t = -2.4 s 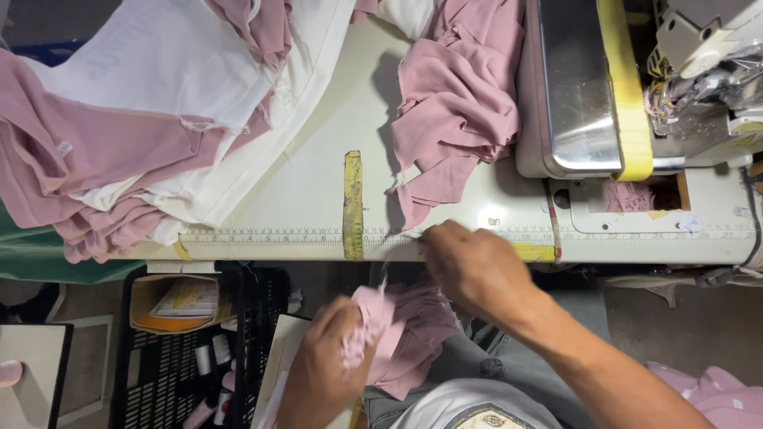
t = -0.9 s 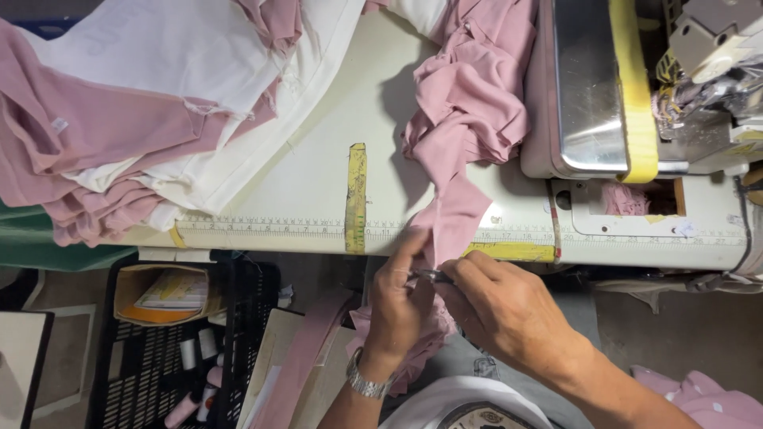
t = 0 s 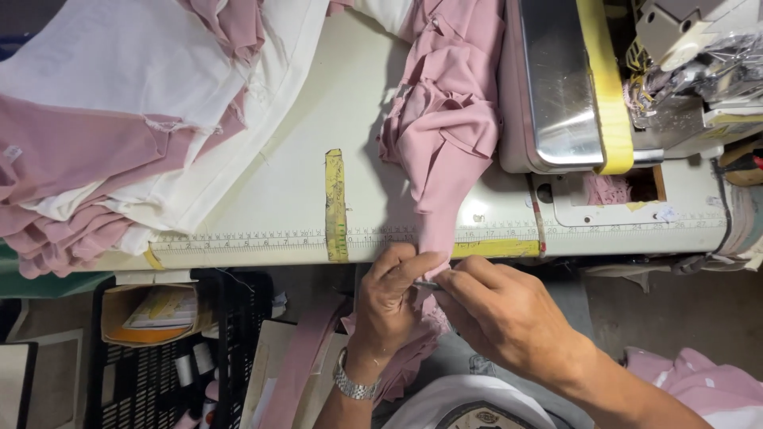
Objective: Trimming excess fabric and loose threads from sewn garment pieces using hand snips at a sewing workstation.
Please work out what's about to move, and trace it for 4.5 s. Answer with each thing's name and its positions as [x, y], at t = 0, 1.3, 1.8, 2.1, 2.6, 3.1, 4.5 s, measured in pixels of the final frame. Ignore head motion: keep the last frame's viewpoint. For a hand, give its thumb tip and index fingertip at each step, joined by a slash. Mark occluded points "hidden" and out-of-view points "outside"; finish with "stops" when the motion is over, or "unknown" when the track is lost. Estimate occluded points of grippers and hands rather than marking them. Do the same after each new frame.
dark thread snips: [429, 285] [501, 216] [493, 260] [456, 247] [451, 261] hidden [422, 266]
bunch of pink fabric pieces: [411, 340] [410, 319] [429, 330] [426, 314] [418, 341] [413, 334] [408, 337]
left hand: [443, 307]/[433, 255] [403, 289]/[410, 270] [463, 299]/[462, 291] [445, 321]/[430, 300] [434, 265]/[447, 231] [422, 307]/[431, 282] [396, 327]/[434, 319]
right hand: [440, 296]/[444, 280] [485, 228]/[503, 195] [468, 275]/[469, 242] [456, 262]/[471, 249] [456, 274]/[464, 267] [466, 194]/[468, 196] [424, 279]/[440, 267]

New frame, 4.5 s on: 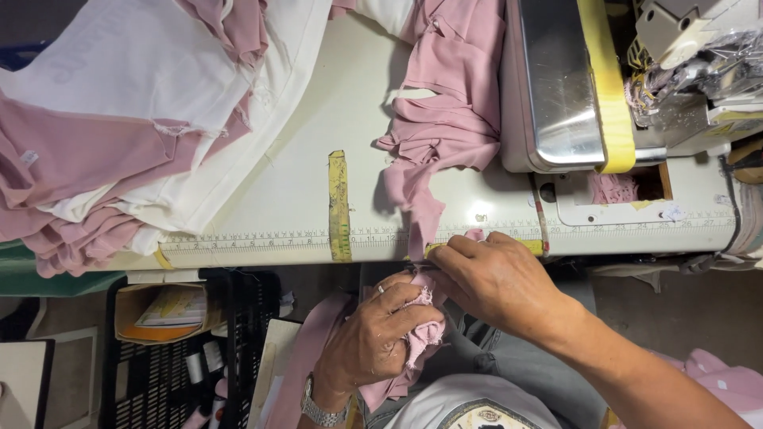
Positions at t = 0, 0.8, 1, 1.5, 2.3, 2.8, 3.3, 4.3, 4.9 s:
dark thread snips: [427, 265] [448, 209] [456, 199] [511, 232] [425, 282] [467, 246] [487, 212] [472, 247] [416, 264]
bunch of pink fabric pieces: [411, 334] [397, 322] [402, 328] [420, 347] stops
left hand: [400, 325]/[438, 317] [440, 353]/[443, 311] [447, 350]/[428, 295] [417, 268]/[413, 262] [401, 324]/[396, 306] [414, 281]/[418, 268] [403, 356]/[412, 348] [412, 277]/[427, 267] [374, 290]/[388, 286]
right hand: [428, 277]/[445, 265] [445, 224]/[450, 187] [451, 207]/[473, 199] [506, 249]/[529, 251] [428, 297]/[449, 293] [463, 261]/[480, 255] [474, 226]/[485, 211] [456, 273]/[462, 265] [425, 280]/[435, 263]

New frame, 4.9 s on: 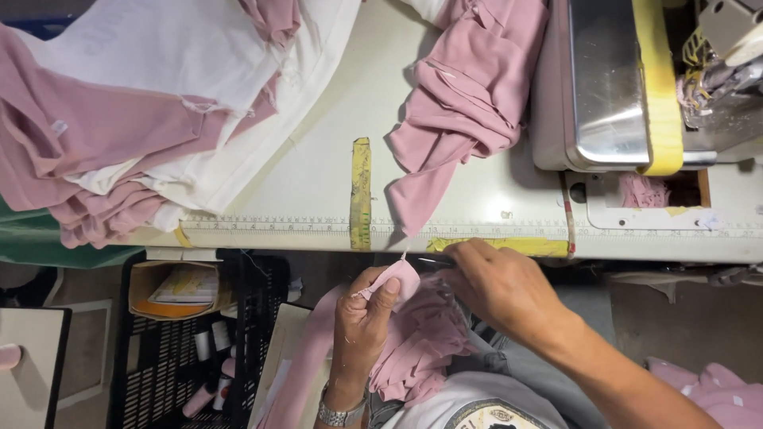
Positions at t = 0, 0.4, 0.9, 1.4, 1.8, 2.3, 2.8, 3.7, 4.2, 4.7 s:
dark thread snips: [434, 259] [430, 252] [437, 180] [489, 333] [454, 254] [461, 256] [432, 240] [449, 230] [459, 224] [483, 217]
chain of linked pink fabric pieces: [455, 125] [455, 128] [453, 126] [461, 144] [462, 149] [468, 152] [469, 178] hidden hidden hidden
bunch of pink fabric pieces: [420, 346] [420, 346] [413, 328] [426, 345] stops
left hand: [392, 282]/[404, 278] [409, 320]/[418, 308] [455, 380]/[448, 335] [437, 271]/[457, 263] [431, 286]/[442, 287] [437, 264]/[451, 250] [412, 291]/[424, 289] unknown
right hand: [443, 275]/[453, 259] [442, 261]/[453, 264] [442, 196]/[460, 182] [488, 339]/[486, 331] [457, 270]/[472, 258] [476, 268]/[482, 265] [436, 250]/[454, 240] [458, 213]/[435, 196] [457, 238]/[451, 212] [487, 241]/[483, 200]

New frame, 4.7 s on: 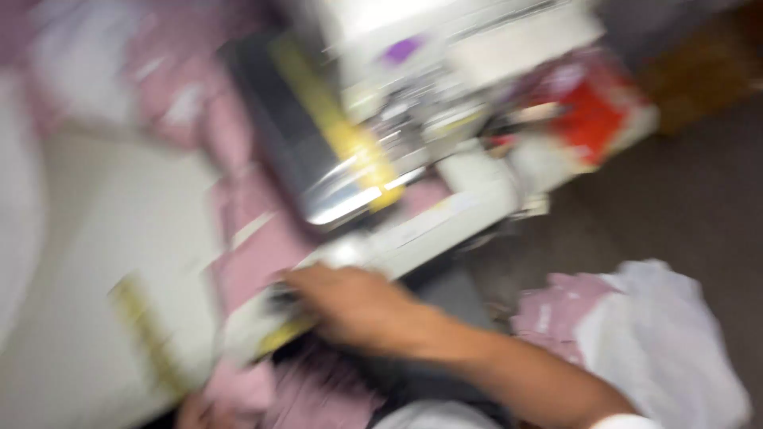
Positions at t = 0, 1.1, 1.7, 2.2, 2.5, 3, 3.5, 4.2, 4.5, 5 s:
dark thread snips: [284, 296] [308, 291] [270, 311] [258, 307] [253, 319] [246, 264] [308, 257] [309, 255] [314, 256] [316, 261]
chain of linked pink fabric pieces: hidden [237, 272] [236, 263] [234, 289] [252, 290] [229, 341] [293, 400] [298, 419] stops
bunch of pink fabric pieces: [316, 399] [316, 399] [316, 399] [316, 399] [316, 399] [316, 399] [299, 415] outside stops
short pink fabric strip: hidden hidden hidden [237, 182] [237, 182] [237, 182] [237, 182] [237, 182] [202, 196] [141, 365]
right hand: [298, 316]/[275, 280] [303, 302]/[309, 293] [282, 320]/[278, 310] [257, 315]/[269, 301] [269, 324]/[276, 320] [255, 277]/[271, 266] [306, 273]/[304, 241] [304, 266]/[303, 243] [306, 266]/[307, 245] [313, 270]/[305, 250]

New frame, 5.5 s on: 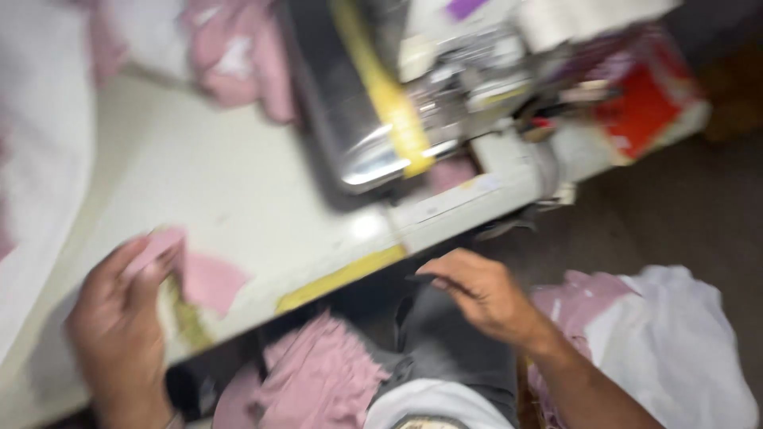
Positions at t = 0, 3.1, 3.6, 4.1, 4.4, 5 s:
dark thread snips: [426, 278] outside outside stops
right hand: [438, 280]/[419, 272] outside outside outside outside outside

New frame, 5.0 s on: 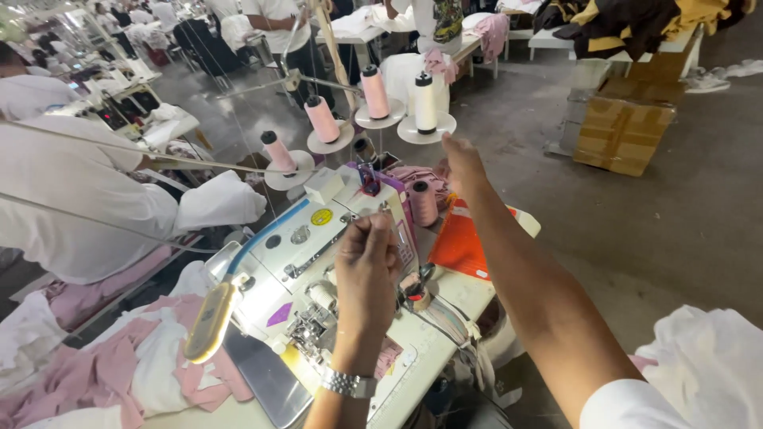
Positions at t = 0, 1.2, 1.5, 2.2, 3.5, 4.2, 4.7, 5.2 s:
white thread strand: [408, 191] [379, 183] [363, 176] [381, 164] [416, 94] [410, 85] [423, 94] [459, 170]
left hand: [380, 222]/[397, 225] [368, 223]/[368, 234] [348, 212]/[349, 215] [346, 208]/[356, 209] [403, 126]/[419, 128] [400, 79]/[401, 80] [420, 108]/[407, 90] [542, 378]/[528, 371]
right hand: [444, 136]/[445, 144] [392, 181]/[387, 140] [393, 134]/[363, 137] [408, 129]/[406, 131] [423, 79]/[423, 93] [416, 93]/[413, 91] [429, 84]/[427, 87] [446, 67]/[447, 69]

